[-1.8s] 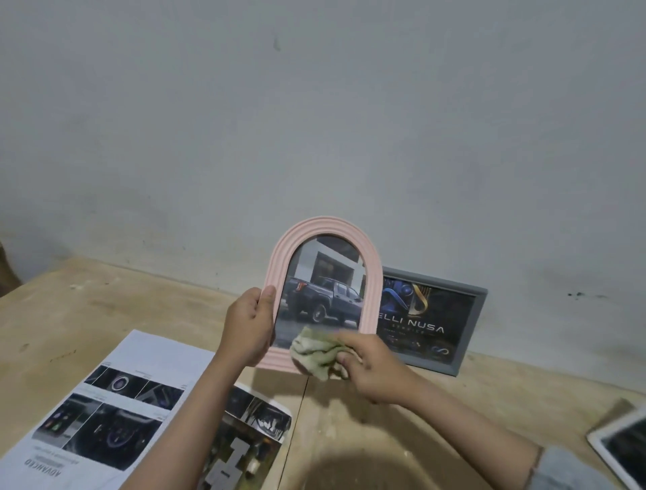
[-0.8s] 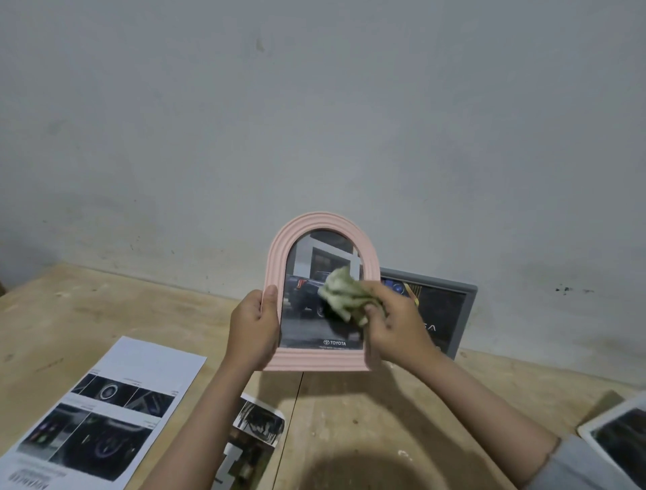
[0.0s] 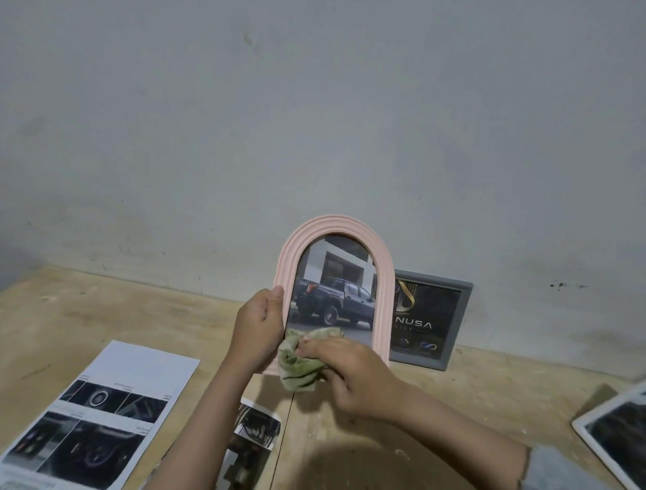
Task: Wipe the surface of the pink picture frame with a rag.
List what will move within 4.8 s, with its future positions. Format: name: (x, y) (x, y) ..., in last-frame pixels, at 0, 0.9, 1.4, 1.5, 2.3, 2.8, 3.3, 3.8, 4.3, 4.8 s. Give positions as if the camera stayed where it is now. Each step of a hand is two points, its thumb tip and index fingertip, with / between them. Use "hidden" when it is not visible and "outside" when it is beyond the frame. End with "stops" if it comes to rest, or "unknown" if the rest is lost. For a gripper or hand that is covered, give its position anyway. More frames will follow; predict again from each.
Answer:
pink arched picture frame: (334, 298) (327, 303) (343, 318) (336, 318) (300, 278) (289, 271) (295, 275) (315, 296) (314, 313) (309, 332)
green rag: (305, 359) (297, 360) (303, 264) (305, 256) (344, 285) (350, 292) (298, 337) (306, 252) (282, 301) (268, 368)
left hand: (278, 286)/(275, 316) (272, 288)/(267, 318) (293, 291)/(283, 321) (287, 293)/(276, 322) (249, 279)/(252, 309) (240, 276)/(252, 300) (254, 290)/(269, 309) (267, 295)/(284, 307) (263, 302)/(286, 305) (265, 324)/(269, 330)
right hand: (327, 366)/(299, 352) (317, 357)/(299, 353) (320, 282)/(292, 259) (328, 271)/(300, 248) (367, 319)/(349, 276) (372, 318)/(361, 275) (303, 360)/(299, 325) (328, 272)/(314, 238) (311, 330)/(279, 292) (294, 380)/(257, 352)

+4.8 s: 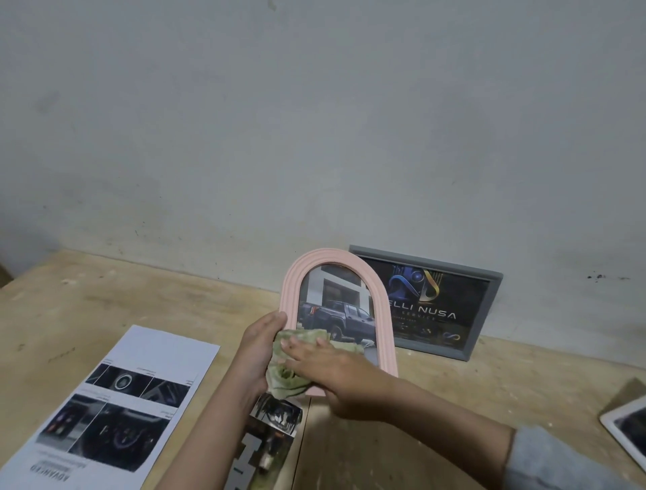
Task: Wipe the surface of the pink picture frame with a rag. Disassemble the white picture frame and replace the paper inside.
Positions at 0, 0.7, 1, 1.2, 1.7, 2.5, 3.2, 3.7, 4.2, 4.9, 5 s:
pink arched picture frame: (335, 323) (231, 306) (207, 307) (193, 308) (233, 307) (559, 334) (565, 328) stops
green rag: (295, 361) (299, 333) (282, 311) (284, 313) (288, 314) (295, 315) stops
white picture frame: (630, 430) (630, 430) (630, 430) (630, 430) (630, 430) (630, 430) (630, 430) (630, 430) (628, 434) (577, 407) (554, 414)
left hand: (290, 315)/(293, 321) (181, 328)/(196, 333) (155, 337)/(171, 335) (140, 338)/(154, 338) (176, 330)/(192, 329) (517, 337)/(483, 297) (546, 332)/(506, 300) (544, 361)/(510, 342) outside outside (639, 379)/(625, 385)
right hand: (321, 373)/(283, 344) (319, 327)/(294, 322) (301, 311)/(280, 300) (299, 319)/(277, 307) (285, 296)/(284, 280) (578, 360)/(619, 340) (575, 365)/(609, 337) (608, 414)/(626, 388) outside outside outside

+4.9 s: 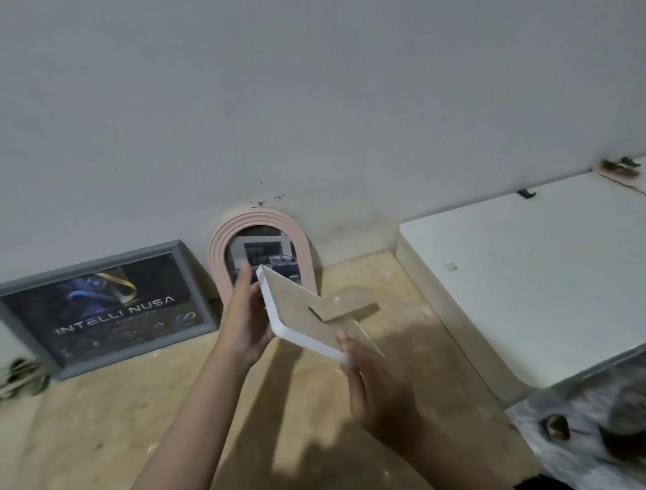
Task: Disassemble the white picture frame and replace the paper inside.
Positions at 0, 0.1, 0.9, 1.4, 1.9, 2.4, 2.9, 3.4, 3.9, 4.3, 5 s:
white picture frame: (318, 318) (302, 335) (250, 419) (252, 419) (251, 428) stops
brown backing board with stand: (321, 315) (304, 332) (247, 419) (249, 420) (251, 427) (252, 424) (249, 426) (245, 425) (245, 428) (247, 419) (248, 419)
left hand: (253, 261)/(290, 281) (256, 302)/(268, 307) (189, 434)/(182, 401) (219, 442)/(168, 427) (243, 476)/(161, 449) (248, 475)/(161, 449) (246, 476)/(159, 452) (246, 478)/(162, 450) (246, 477)/(156, 453) (247, 477)/(170, 452) (252, 463)/(191, 476)
right hand: (346, 359)/(341, 339) (321, 377)/(315, 359) (280, 432)/(298, 390) (247, 421)/(240, 381) (182, 439)/(179, 404) (177, 453)/(170, 405) (170, 453)/(172, 407) (176, 446)/(168, 402) (174, 425)/(172, 415) (170, 414)/(177, 387) (295, 416)/(300, 397)

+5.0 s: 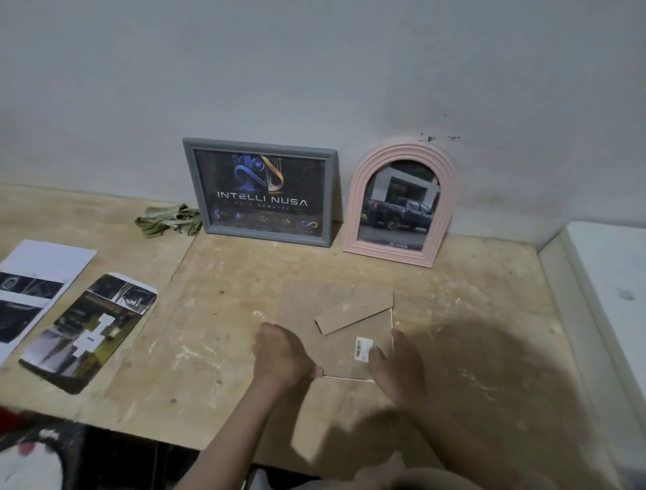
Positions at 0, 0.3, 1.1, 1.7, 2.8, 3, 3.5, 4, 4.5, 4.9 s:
brown backing board with stand: (335, 329) (333, 325) (451, 347) (463, 359) (483, 363) stops
car photo cutout with white patterned back: hidden hidden (333, 333) (333, 333) (335, 335) (336, 334) (340, 313) (193, 315) (45, 317) (38, 309)
left hand: (330, 364)/(279, 346) (281, 327)/(276, 329) (398, 343)/(400, 350) (439, 371)/(431, 369) (319, 325)/(303, 287) (318, 327)/(299, 289) (282, 308)/(281, 302) (106, 336)/(111, 327) outside outside
right hand: (378, 349)/(386, 337) (378, 351)/(381, 342) (493, 359)/(518, 355) (492, 379)/(527, 364) (361, 341)/(369, 304) (372, 323)/(382, 296) (385, 307)/(381, 297) (216, 291)/(211, 282) (30, 273)/(44, 255) (8, 266)/(16, 249)

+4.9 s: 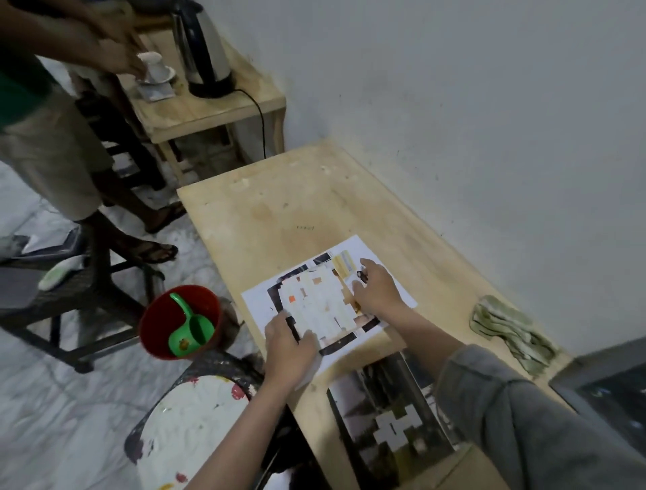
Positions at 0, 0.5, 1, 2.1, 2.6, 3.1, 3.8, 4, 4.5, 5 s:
car photo cutout with white patterned back: (322, 301) (338, 292) stops
dark photo cutout with white patches: (396, 426) (396, 426) (393, 429) outside outside outside outside stops
left hand: (309, 329)/(285, 310) (326, 379)/(311, 361) (355, 428)/(345, 413) outside outside outside outside outside outside outside
right hand: (357, 279)/(363, 258) (410, 351)/(414, 341) (430, 399)/(444, 382) outside outside outside outside outside outside outside

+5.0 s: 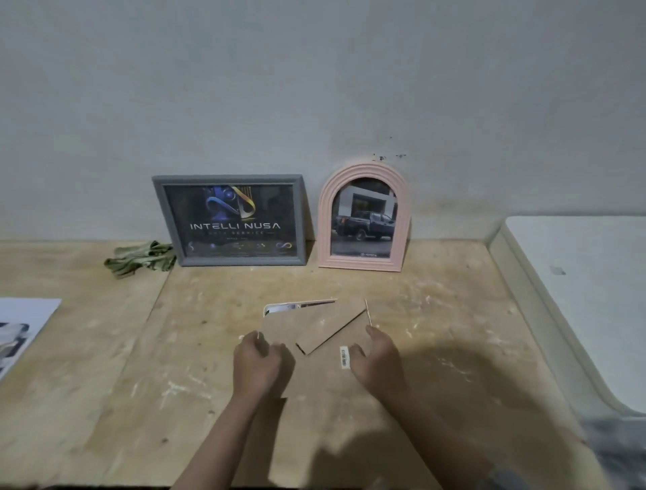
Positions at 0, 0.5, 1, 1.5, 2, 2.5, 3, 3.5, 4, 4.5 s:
brown backing board with stand: (313, 349) (315, 341) (315, 342) (320, 345) (320, 347) (321, 346) (320, 341) (326, 339) (320, 339) (326, 335)
left hand: (278, 342)/(268, 345) (282, 351)/(270, 349) (279, 358)/(266, 330) (272, 378)/(275, 307) (276, 377)/(276, 305) (291, 351)/(276, 334) (263, 330)/(265, 322) (268, 325)/(266, 328) (262, 302)/(258, 316) (277, 298)/(266, 310)
right hand: (356, 351)/(369, 335) (335, 372)/(347, 358) (364, 380)/(368, 362) (362, 362)/(346, 301) (359, 364)/(345, 301) (356, 350)/(362, 328) (357, 328)/(360, 326) (369, 301)/(372, 318) (362, 296)/(360, 312) (354, 274)/(361, 299)

